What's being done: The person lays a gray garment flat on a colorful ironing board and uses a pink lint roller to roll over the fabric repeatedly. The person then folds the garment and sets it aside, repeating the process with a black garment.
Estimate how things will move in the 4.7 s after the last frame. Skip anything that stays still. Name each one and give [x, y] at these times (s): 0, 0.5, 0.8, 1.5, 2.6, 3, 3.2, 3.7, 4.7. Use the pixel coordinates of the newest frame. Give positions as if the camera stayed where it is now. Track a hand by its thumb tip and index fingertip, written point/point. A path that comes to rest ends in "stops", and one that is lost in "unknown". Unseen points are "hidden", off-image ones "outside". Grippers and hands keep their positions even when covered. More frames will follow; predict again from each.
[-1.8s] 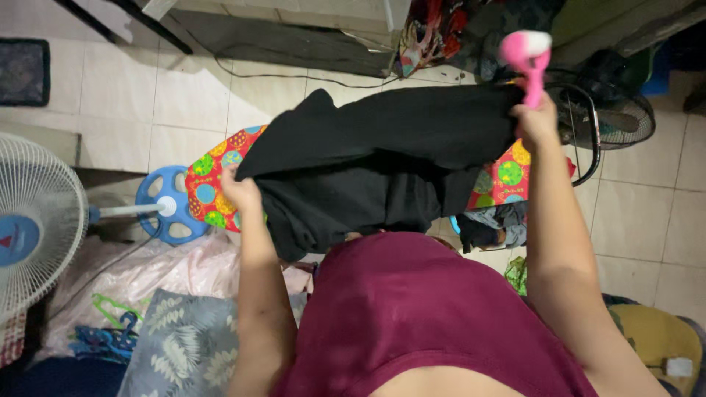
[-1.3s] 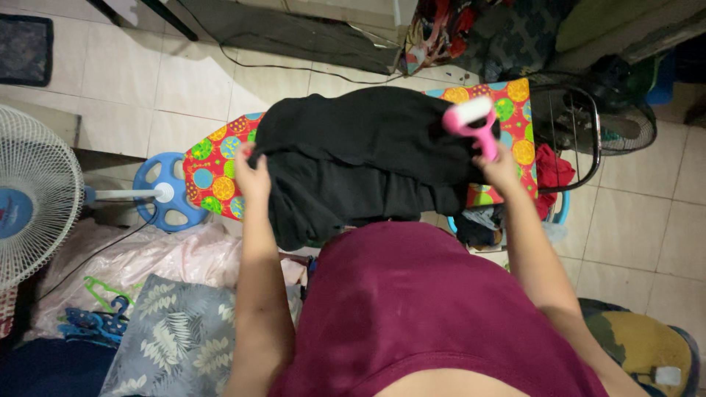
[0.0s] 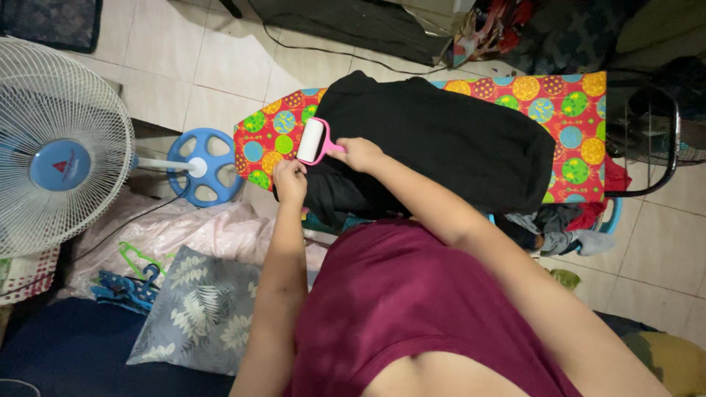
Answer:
black garment: [414, 143] [414, 144] [417, 145] [393, 160] [398, 150] [397, 144] [398, 149] [404, 152] [410, 154]
pink lint roller: [320, 143] [397, 152] [322, 152] [371, 113] [448, 134] [414, 161] [472, 187] [530, 199] [553, 185]
left hand: [298, 172]/[302, 171] [300, 175]/[303, 175] [297, 176]/[298, 174] [327, 176]/[327, 153] [350, 182]/[357, 174] [340, 171]/[346, 167] [340, 171]/[346, 167] [355, 177]/[364, 166] [403, 186]/[410, 184]
right hand: [329, 153]/[339, 149] [414, 159]/[420, 159] [330, 156]/[344, 155] [386, 118]/[399, 131] [468, 142]/[479, 141] [424, 169]/[434, 171] [484, 196]/[495, 199] [548, 210]/[562, 212] [571, 192]/[577, 191]

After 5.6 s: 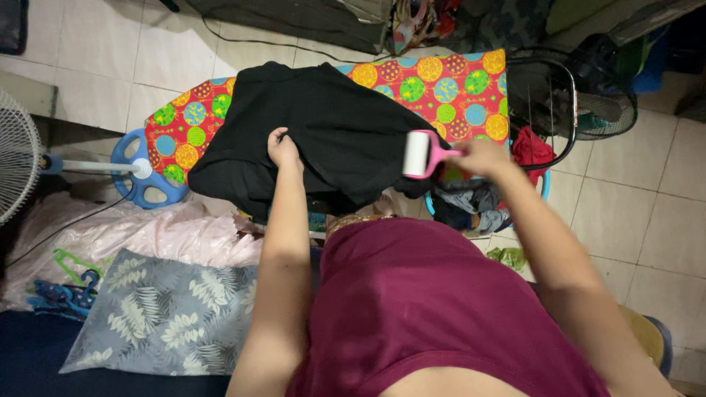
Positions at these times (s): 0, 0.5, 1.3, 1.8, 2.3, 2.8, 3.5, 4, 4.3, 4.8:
black garment: [320, 135] [315, 135] [310, 137] [308, 136] [308, 136] [306, 136] [294, 149] [314, 146] [291, 155] [297, 140]
pink lint roller: [427, 154] [419, 164] [457, 131] [371, 150] [411, 134] [409, 136] [327, 127] [249, 154] [232, 143] [225, 112]
left hand: [289, 136]/[285, 126] [325, 166]/[315, 175] [319, 164]/[313, 172] [319, 167]/[311, 173] [319, 165]/[311, 174] [317, 165]/[310, 171] [221, 192]/[192, 190] [203, 189]/[193, 191] [228, 168]/[237, 157] [239, 168]/[223, 143]
right hand: [444, 160]/[453, 159] [443, 169]/[444, 159] [476, 135]/[491, 122] [389, 152]/[395, 145] [435, 141]/[444, 132] [424, 142]/[436, 134] [341, 160]/[352, 154] [268, 191]/[280, 178] [243, 204]/[256, 176] [246, 170]/[246, 143]

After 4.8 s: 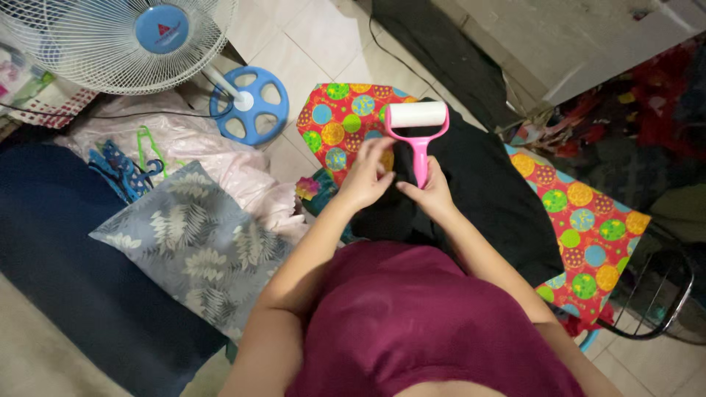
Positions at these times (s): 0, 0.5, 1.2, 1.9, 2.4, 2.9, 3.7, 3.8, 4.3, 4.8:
black garment: [463, 187] [466, 203] [476, 196] [497, 190] [495, 188] [478, 192] [476, 192] [475, 192] [482, 190] [474, 186]
pink lint roller: [418, 130] [514, 123] [519, 131] [617, 167] [539, 155] [517, 183] [506, 155] [491, 149] [565, 216] [536, 201]
left hand: [389, 176]/[390, 149] [441, 182]/[433, 171] [470, 177]/[466, 168] [473, 130]/[468, 127] [475, 153]/[479, 144] [443, 163]/[453, 141] [442, 163]/[451, 140] [442, 163]/[452, 139] [445, 160]/[451, 136] [465, 166]/[461, 160]
right hand: [401, 184]/[414, 162] [477, 173]/[500, 162] [484, 177]/[504, 166] [592, 209]/[608, 196] [545, 185]/[547, 189] [530, 192]/[535, 200] [515, 165]/[521, 176] [498, 157]/[501, 168] [579, 222]/[589, 232] [553, 222]/[555, 223]

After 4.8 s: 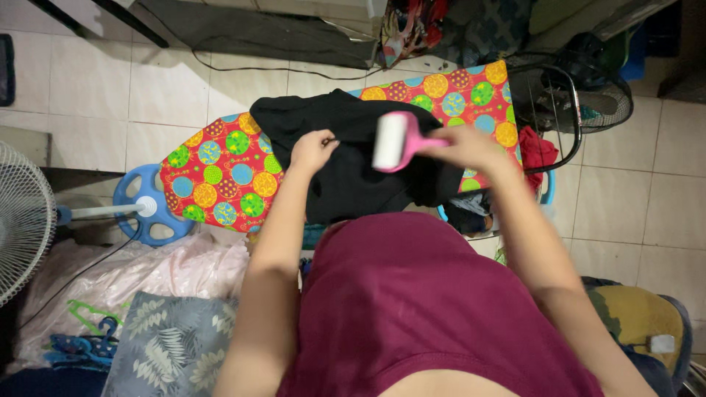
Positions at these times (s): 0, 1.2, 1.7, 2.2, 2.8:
pink lint roller: [402, 142] [440, 150] [424, 159] [374, 169] [430, 153]
left hand: [337, 145]/[331, 141] [359, 139]/[354, 132] [370, 146]/[366, 137] [318, 123]/[313, 122] [310, 128]/[305, 129]
right hand: [423, 153]/[432, 147] [459, 158]/[470, 152] [437, 163]/[449, 154] [397, 175]/[408, 168] [439, 156]/[454, 148]

